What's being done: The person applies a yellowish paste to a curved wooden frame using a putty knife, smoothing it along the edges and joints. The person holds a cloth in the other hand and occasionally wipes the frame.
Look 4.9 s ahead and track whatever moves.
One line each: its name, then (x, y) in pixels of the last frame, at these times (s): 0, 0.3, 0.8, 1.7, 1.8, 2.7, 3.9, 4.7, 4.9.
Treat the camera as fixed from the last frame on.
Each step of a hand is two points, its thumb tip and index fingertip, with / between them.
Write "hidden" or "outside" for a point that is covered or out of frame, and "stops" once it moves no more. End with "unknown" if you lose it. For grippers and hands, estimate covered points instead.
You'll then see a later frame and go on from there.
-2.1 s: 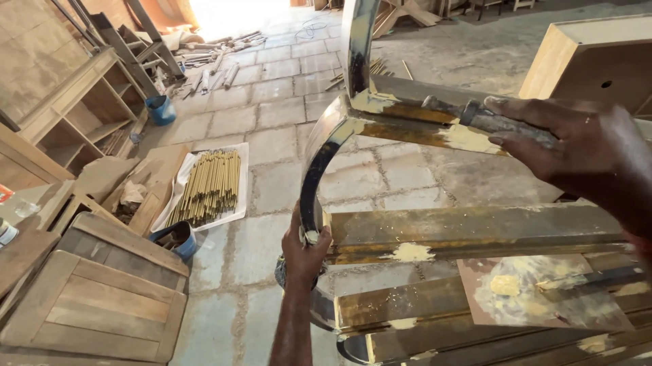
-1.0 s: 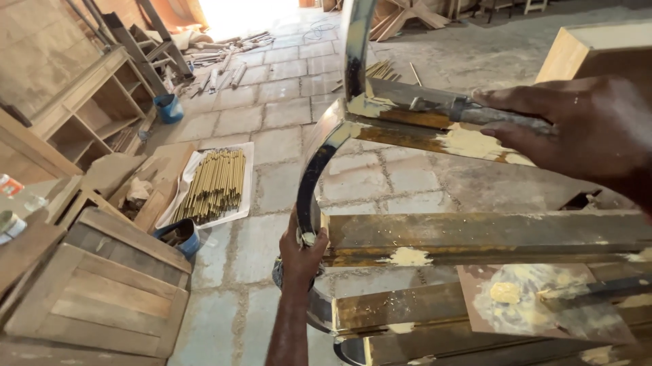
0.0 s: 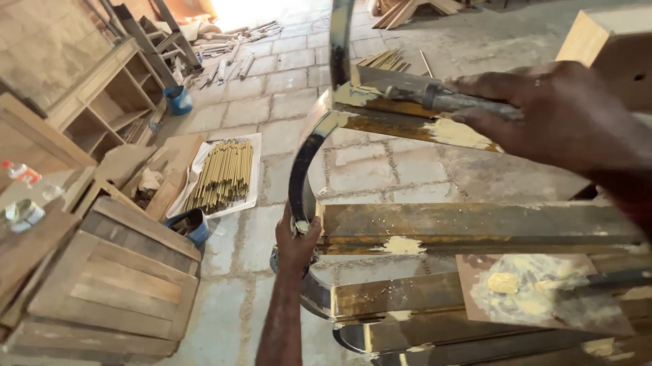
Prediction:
putty knife with a grey paste-stained handle: (440, 99) (409, 93) (361, 130) (416, 118) (424, 124) (436, 94) (430, 94) (401, 131) (387, 123)
right hand: (470, 123)/(463, 83) (429, 115)/(432, 81) (377, 153)/(364, 117) (445, 144)/(434, 102) (451, 152)/(447, 117) (468, 119)/(450, 75) (451, 120)/(448, 86) (439, 149)/(403, 131) (421, 145)/(395, 125)

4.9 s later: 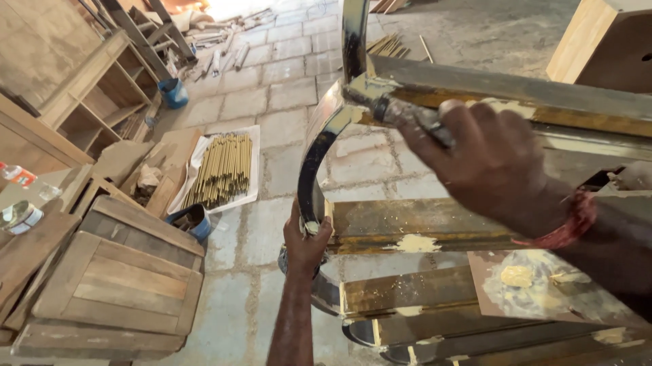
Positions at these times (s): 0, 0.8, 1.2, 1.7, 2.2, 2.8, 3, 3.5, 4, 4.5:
putty knife with a grey paste-stained handle: (395, 112) (396, 236) (370, 241) (379, 244) (374, 244) (368, 242) (366, 241) (363, 245) (380, 248) (412, 296)
crumpled dark paste-stained cloth: (283, 260) (312, 242) (320, 263) (323, 267) (323, 261) (322, 260) (322, 260) (321, 262) (315, 263) (273, 290)
left hand: (327, 218)/(309, 191) (335, 236)/(307, 213) (330, 259)/(315, 234) (324, 273)/(314, 234) (323, 271)/(313, 235) (324, 269)/(312, 235) (323, 270)/(311, 235) (324, 272)/(310, 237) (315, 276)/(305, 242) (318, 284)/(317, 244)
right hand: (430, 133)/(403, 114) (413, 254)/(399, 229) (389, 259)/(377, 236) (399, 266)/(381, 239) (394, 267)/(381, 240) (386, 265)/(373, 242) (381, 260)/(369, 237) (389, 262)/(372, 245) (379, 267)/(380, 240) (424, 315)/(420, 287)

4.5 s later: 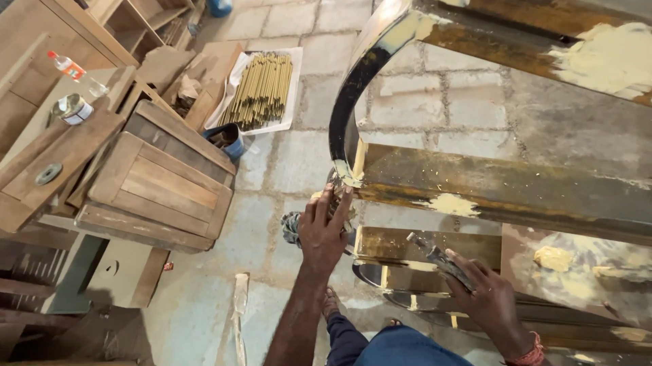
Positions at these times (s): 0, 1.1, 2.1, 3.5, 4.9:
putty knife with a grey paste-stained handle: (440, 258) (391, 263) (418, 277) (365, 260) (386, 255)
crumpled dark paste-stained cloth: (293, 227) (329, 247) (327, 258) (266, 281) (261, 279)
left hand: (341, 228)/(347, 188) (329, 251)/(319, 219) (324, 268)/(327, 230) (271, 281)/(270, 258) (266, 271)/(265, 259)
right hand: (448, 279)/(451, 252) (392, 272)/(395, 257) (416, 290)/(419, 269) (359, 272)/(377, 251) (378, 276)/(387, 254)

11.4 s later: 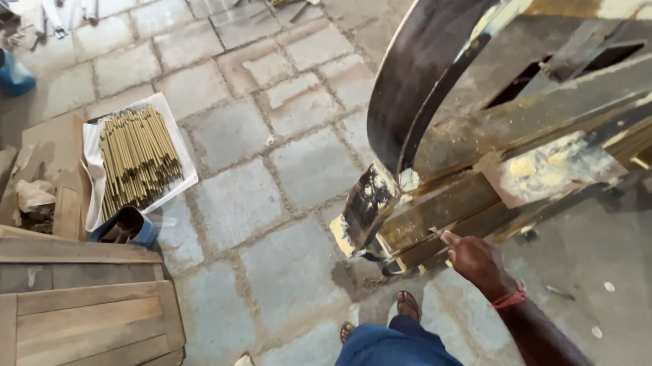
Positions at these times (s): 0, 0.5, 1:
putty knife with a grey paste-stained handle: (444, 237) (437, 270) (450, 279)
right hand: (451, 254)/(445, 235) (447, 286)/(438, 268) (437, 301)/(434, 288)

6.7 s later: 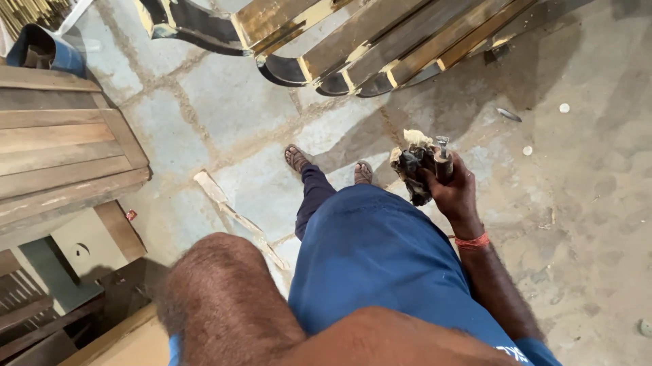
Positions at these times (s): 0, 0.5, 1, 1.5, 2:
putty knife with a grey paste-stained handle: (443, 162) (440, 159) (437, 160) (434, 152) (400, 140)
crumpled dark paste-stained cloth: (414, 166) (410, 164) (408, 165) (408, 157) (378, 150)
right hand: (425, 170)/(433, 150) (419, 168)/(426, 149) (422, 169)/(429, 148) (416, 159)/(419, 148) (394, 153)/(401, 126)

